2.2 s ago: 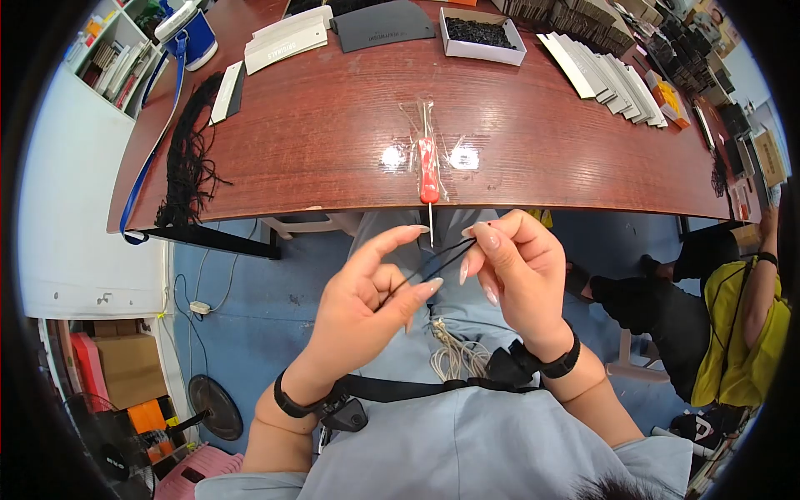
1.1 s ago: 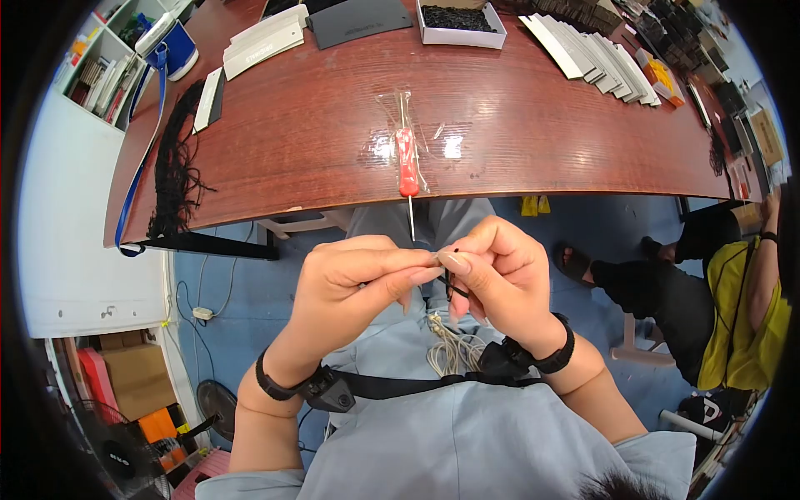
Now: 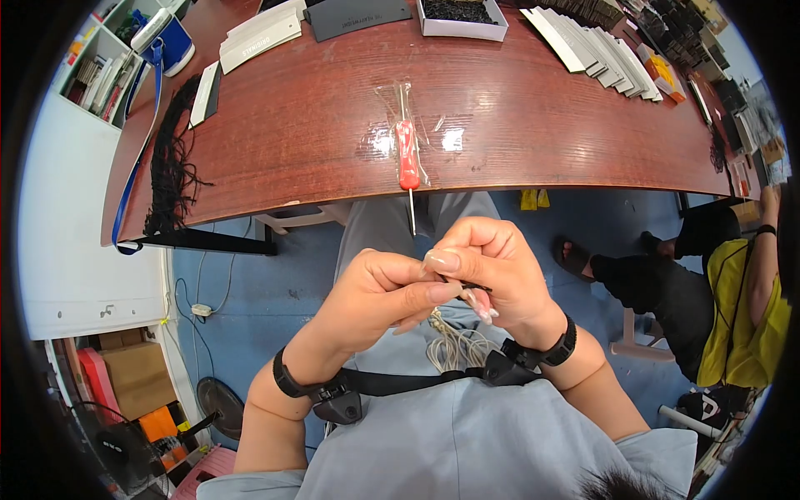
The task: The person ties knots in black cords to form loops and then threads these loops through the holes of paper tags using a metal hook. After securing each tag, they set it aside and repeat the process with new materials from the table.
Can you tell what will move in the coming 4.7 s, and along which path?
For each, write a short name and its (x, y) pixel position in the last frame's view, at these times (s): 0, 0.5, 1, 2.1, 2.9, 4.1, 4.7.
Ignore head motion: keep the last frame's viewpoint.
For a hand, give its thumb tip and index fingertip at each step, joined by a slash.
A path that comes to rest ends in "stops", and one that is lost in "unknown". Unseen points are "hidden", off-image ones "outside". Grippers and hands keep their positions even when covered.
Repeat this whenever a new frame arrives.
black cord: (462, 284) (446, 315) (453, 283) (414, 253) stops
left hand: (443, 290)/(460, 286) (433, 308)/(459, 318) (426, 295)/(442, 288) (386, 261)/(388, 239) (393, 261)/(396, 241) unknown
right hand: (445, 250)/(437, 265) (470, 330)/(456, 319) (477, 206)/(424, 236) (448, 258)/(438, 221) (442, 256)/(434, 217) (445, 258)/(419, 250) (449, 262)/(431, 245)

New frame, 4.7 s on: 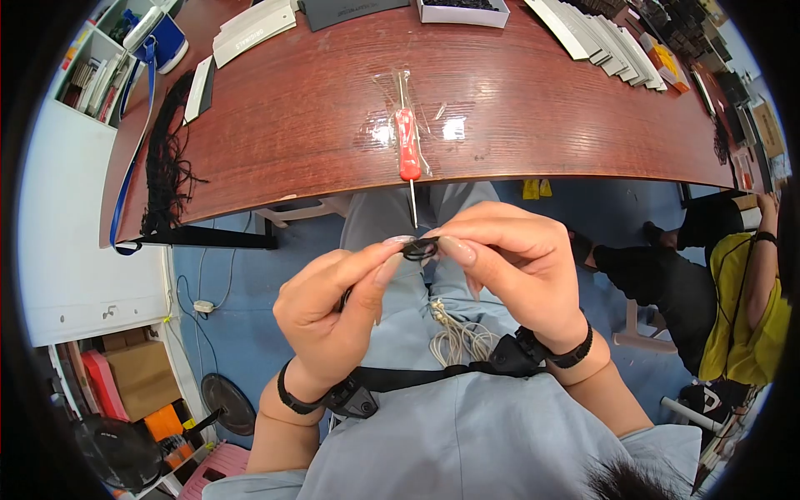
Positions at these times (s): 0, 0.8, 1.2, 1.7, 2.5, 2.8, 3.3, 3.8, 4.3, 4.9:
black cord: (420, 249) (436, 259) (436, 260) (447, 266) (433, 272) (435, 259) (421, 236) (418, 247) (472, 273) (449, 227)
left hand: (388, 265)/(393, 240) (386, 268)/(382, 265) (399, 282)/(384, 283) (401, 284)/(384, 290) (380, 261)/(369, 271) (375, 243)/(366, 255) (375, 253)/(363, 258) (359, 259)/(351, 274) (435, 278)/(445, 265) (252, 40)/(246, 29)
right hand: (454, 257)/(434, 239) (441, 286)/(428, 217) (458, 267)/(448, 234) (472, 267)/(461, 235) (491, 293)/(488, 273) (499, 283)/(494, 260) (500, 248)/(469, 221) (505, 223)/(497, 232) (424, 306)/(420, 211) (465, 264)/(455, 268)

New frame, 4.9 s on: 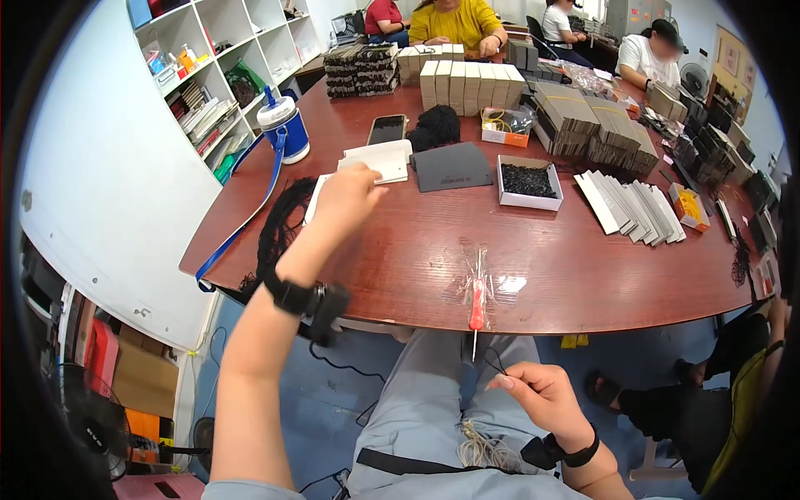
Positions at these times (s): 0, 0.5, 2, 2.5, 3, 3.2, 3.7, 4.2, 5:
black cord: (495, 361) (515, 356) (536, 362) (535, 361) (529, 363) (537, 356) (544, 305) (529, 323) (516, 329)
white paper tag: (379, 175) (383, 180) (450, 214) (455, 182) (456, 186) (444, 206) (504, 349) (494, 356) (493, 359)
black paper tag: (455, 184) (455, 184) (455, 184) (455, 184) (470, 182) (457, 161) (504, 293) (499, 314) (496, 334)
left hand: (383, 193)/(379, 181) (373, 178)/(372, 173) (452, 215)/(454, 198) (453, 188)/(453, 170) (451, 192)/(447, 177) (461, 193)/(459, 183) (507, 348)/(513, 328) (504, 378)/(503, 344) (480, 367)/(491, 350)
right hand: (500, 383)/(493, 386) (519, 379)/(514, 383) (537, 383)/(531, 385) (534, 384)/(528, 384) (528, 385)/(523, 385) (536, 377)/(530, 378) (512, 333)/(535, 312) (502, 344)/(531, 326) (494, 356)/(512, 338)

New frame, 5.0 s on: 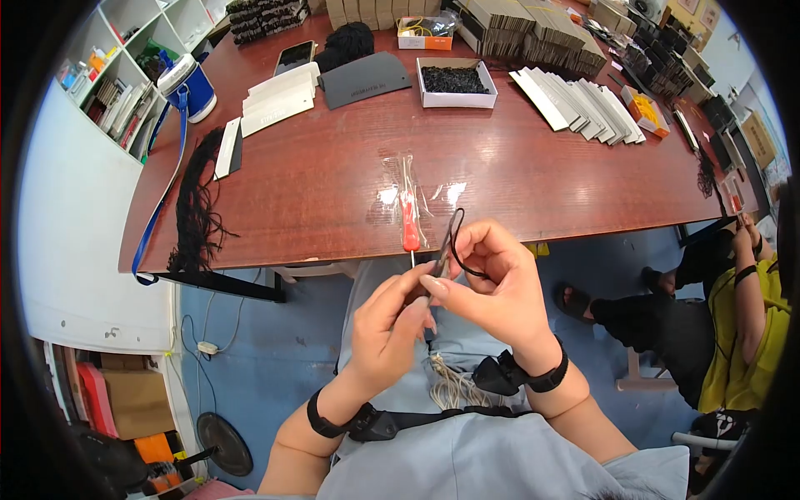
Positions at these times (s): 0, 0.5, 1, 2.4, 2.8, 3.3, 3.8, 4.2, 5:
black cord: (455, 244) (447, 255) (491, 240) (442, 286) (473, 312) (452, 318) (475, 287) (469, 274) (439, 282)
white paper tag: (432, 287) (419, 301) (405, 309) (406, 302) (436, 346) (425, 340) (404, 336) (403, 333) (401, 328)
black paper tag: (442, 254) (410, 259) (395, 301) (405, 304) (437, 341) (426, 337) hidden hidden hidden
left hand: (419, 300)/(431, 274) (401, 301)/(437, 312) (398, 319)/(415, 319) (399, 324)/(404, 310) (416, 355)/(424, 335) (412, 353)/(418, 342) (391, 345)/(412, 350) (386, 343)/(411, 352) (387, 335)/(410, 347)
right hand: (433, 283)/(453, 256) (464, 255)/(464, 236) (507, 252)/(501, 244) (466, 277)/(456, 280) (446, 284)/(437, 288) (451, 302)/(448, 309) (534, 247)/(524, 261) (536, 231)/(518, 248) (488, 298)/(463, 260)

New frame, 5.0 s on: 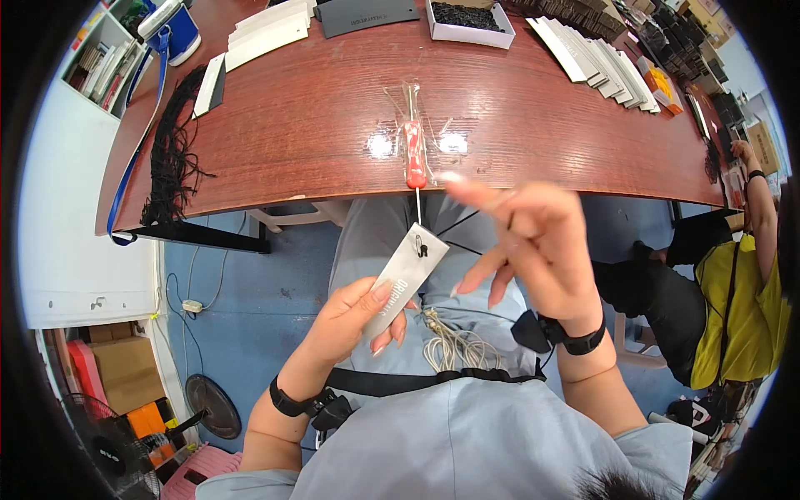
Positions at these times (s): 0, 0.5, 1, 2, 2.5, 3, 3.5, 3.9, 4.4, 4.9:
black cord: (460, 222) (479, 254) (467, 240) (232, 129) hidden hidden hidden hidden hidden hidden
white paper tag: (404, 280) (410, 288) (411, 300) (312, 222) (556, 24) (557, 37) stops
black cord: hidden hidden hidden hidden hidden hidden hidden hidden (202, 108) (345, 139)
left hand: (385, 288)/(411, 302) (390, 293)/(414, 309) (396, 309)/(418, 327) (321, 255)/(356, 219) (328, 260)/(357, 246) (319, 251)/(351, 256) (170, 95)/(168, 97) (197, 96)/(183, 114) (256, 137)/(245, 130) (300, 119)/(273, 124)
right hand: (515, 247)/(496, 195) (518, 240)/(504, 230) (464, 285)/(471, 273) (396, 304)/(401, 278) (565, 48)/(578, 65) (571, 58)/(602, 67) (583, 77)/(609, 93) (593, 103)/(614, 117) (580, 107)/(599, 118) (579, 122)/(599, 134)

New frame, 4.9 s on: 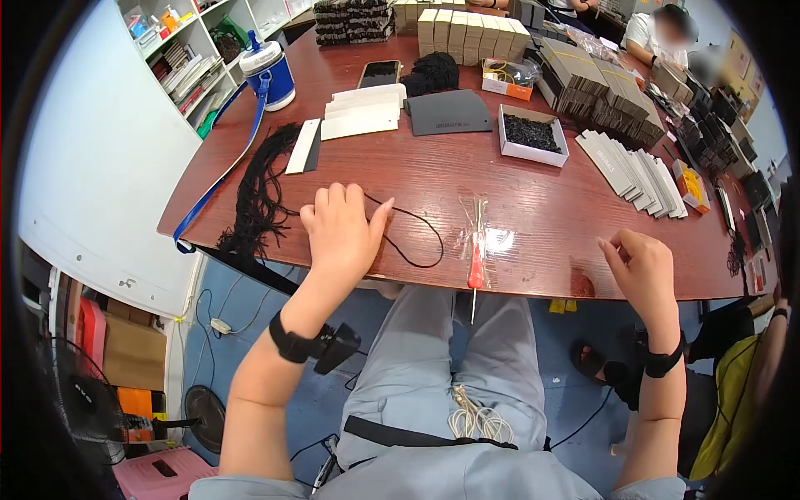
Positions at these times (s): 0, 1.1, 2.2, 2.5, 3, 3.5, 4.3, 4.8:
black cord: (425, 237) (455, 237) (398, 223) (399, 222) (398, 222) (397, 222) (392, 244) (474, 261)
small black safety pin: hidden hidden (507, 218) (509, 220) (510, 221) (504, 239) hidden hidden
left hand: (392, 212)/(369, 210) (462, 185)/(458, 186) (505, 231)/(499, 233) (503, 237)/(495, 241) (503, 241)/(494, 244) (496, 245)/(491, 238) (380, 252)/(372, 247) (467, 277)/(462, 272)
right hand: (607, 244)/(621, 253) (525, 135)/(532, 132) (514, 228)/(524, 235) (513, 230)/(528, 238) (514, 229)/(526, 238) (510, 252)/(523, 258) (428, 195)/(428, 191) (513, 269)/(509, 248)

